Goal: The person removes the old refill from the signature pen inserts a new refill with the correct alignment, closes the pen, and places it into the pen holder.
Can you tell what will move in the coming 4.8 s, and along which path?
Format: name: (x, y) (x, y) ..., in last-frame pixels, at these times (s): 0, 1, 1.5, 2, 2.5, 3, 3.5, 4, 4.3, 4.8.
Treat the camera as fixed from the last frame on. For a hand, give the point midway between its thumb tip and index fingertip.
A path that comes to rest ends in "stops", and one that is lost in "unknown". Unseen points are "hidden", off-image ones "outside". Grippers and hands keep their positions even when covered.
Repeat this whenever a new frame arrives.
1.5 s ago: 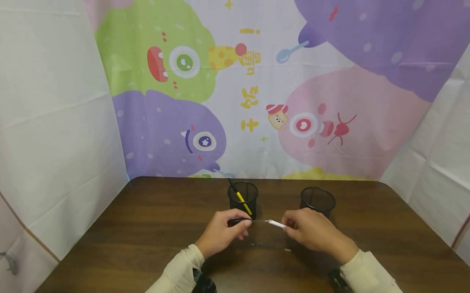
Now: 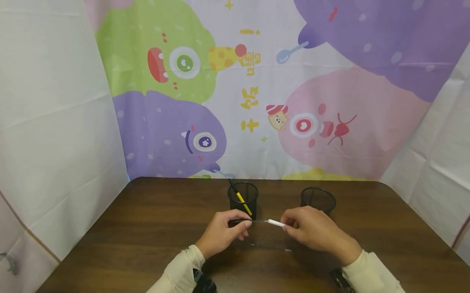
white pen barrel with black end: (278, 224) (273, 224) (271, 223) (270, 223) stops
right hand: (278, 224) (272, 223) (271, 221) (269, 221) stops

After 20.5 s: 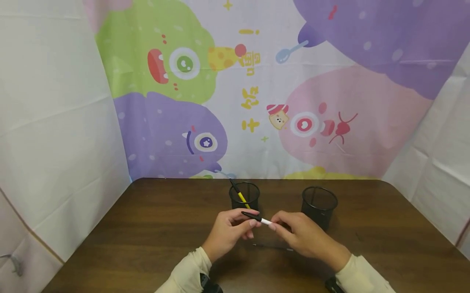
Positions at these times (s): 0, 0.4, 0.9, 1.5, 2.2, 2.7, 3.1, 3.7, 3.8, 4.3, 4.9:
white pen barrel with black end: (269, 223) (267, 225) (266, 229) (265, 234) (255, 218) (254, 210) (252, 203) (252, 193) (251, 191) (244, 188) (241, 197)
black pen front section with refill: (251, 216) (251, 217) (252, 216) (249, 215) (239, 198) (238, 190) (235, 185) (234, 178) (231, 176) (224, 174) (228, 180)
left hand: (254, 214) (258, 218) (256, 219) (252, 218) (244, 203) (244, 194) (240, 187) (239, 180) (238, 178) (232, 177) (232, 182)

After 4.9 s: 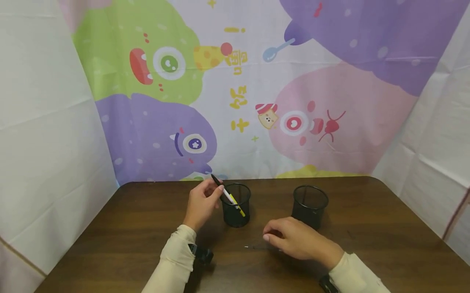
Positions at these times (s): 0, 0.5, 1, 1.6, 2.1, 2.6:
white pen barrel with black end: (231, 199) (235, 204) (236, 209) stops
black pen front section with refill: (217, 181) (223, 187) (226, 190) (226, 190) (222, 193) (219, 191)
left hand: (222, 184) (227, 188) (230, 190) (230, 191) (229, 188) (225, 184)

